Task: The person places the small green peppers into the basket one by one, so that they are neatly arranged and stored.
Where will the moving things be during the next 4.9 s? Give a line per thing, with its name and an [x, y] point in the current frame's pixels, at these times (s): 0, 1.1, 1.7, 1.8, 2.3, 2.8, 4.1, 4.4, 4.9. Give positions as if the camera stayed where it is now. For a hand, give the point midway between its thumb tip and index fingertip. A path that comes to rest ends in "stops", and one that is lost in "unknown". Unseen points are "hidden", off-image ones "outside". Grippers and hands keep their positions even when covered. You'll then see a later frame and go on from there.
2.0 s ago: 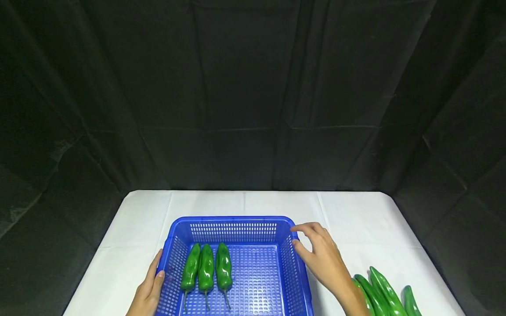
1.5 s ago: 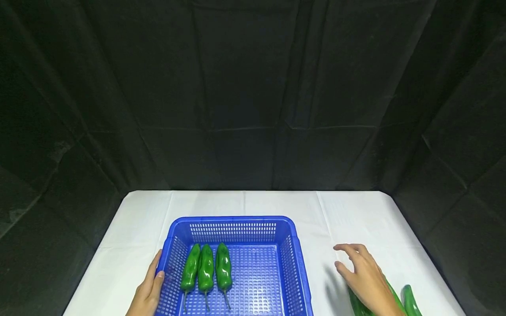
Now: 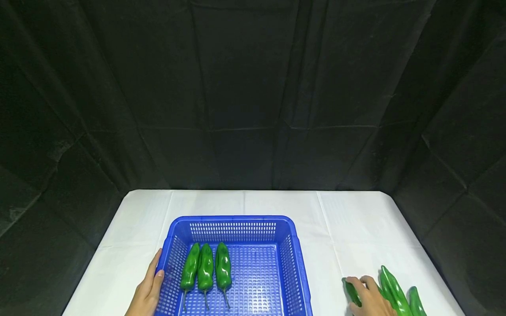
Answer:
small green pepper: [353, 295] [356, 294] [357, 287] [357, 284] [350, 270] [335, 255] [285, 244] [273, 245] [264, 250]
right hand: [353, 290] [355, 283] [355, 266] [355, 263] [346, 249] [333, 235] [285, 224] [274, 225] [264, 228]

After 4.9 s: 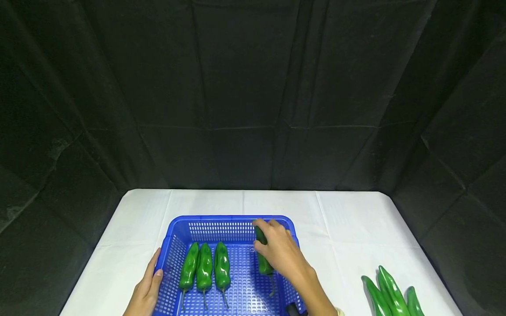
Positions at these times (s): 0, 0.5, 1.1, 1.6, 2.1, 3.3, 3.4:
small green pepper: [263, 249] [252, 254] [244, 258] [238, 262] [238, 264] [233, 267] [233, 267]
right hand: [263, 228] [252, 235] [244, 238] [240, 244] [240, 246] [242, 233] [245, 230]

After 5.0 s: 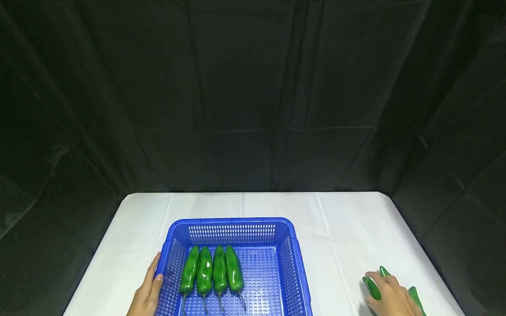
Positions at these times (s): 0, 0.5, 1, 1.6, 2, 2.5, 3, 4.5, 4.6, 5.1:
small green pepper: [373, 291] hidden hidden [375, 295] [375, 294] [375, 288] [369, 282] [331, 256] [328, 254] [308, 249]

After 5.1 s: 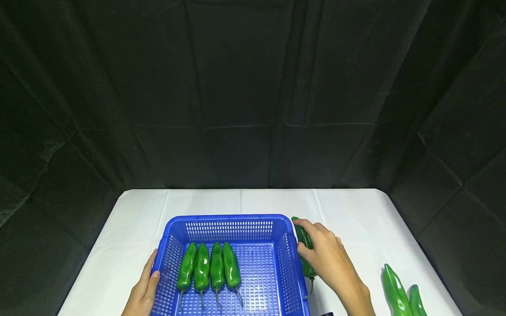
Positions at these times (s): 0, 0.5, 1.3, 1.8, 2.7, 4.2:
small green pepper: [305, 248] [286, 244] [265, 249] [255, 255] [246, 262] [245, 268]
right hand: [303, 228] [286, 226] [263, 231] [254, 236] [247, 245] [257, 227]

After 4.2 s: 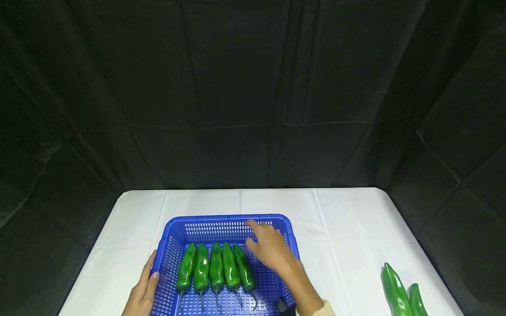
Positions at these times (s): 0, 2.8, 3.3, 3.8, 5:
small green pepper: [396, 290] [397, 288] [391, 281] [382, 267] [348, 247]
right hand: [257, 227] [393, 279] [388, 270] [377, 254] [345, 237]

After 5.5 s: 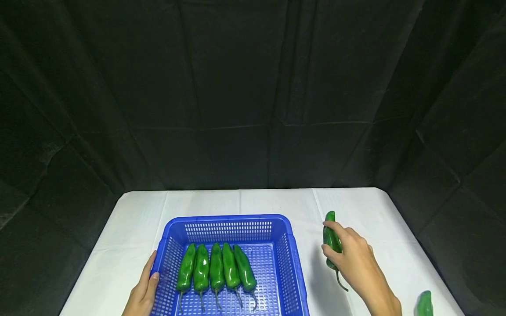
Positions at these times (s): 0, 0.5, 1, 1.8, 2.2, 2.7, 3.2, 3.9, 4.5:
small green pepper: [331, 240] [315, 235] [298, 233] [265, 240] [258, 247] [255, 261] [257, 270] [259, 273] [263, 268]
right hand: [329, 230] [314, 227] [297, 224] [267, 232] [259, 240] [256, 250] [259, 257] [257, 253] [268, 244]

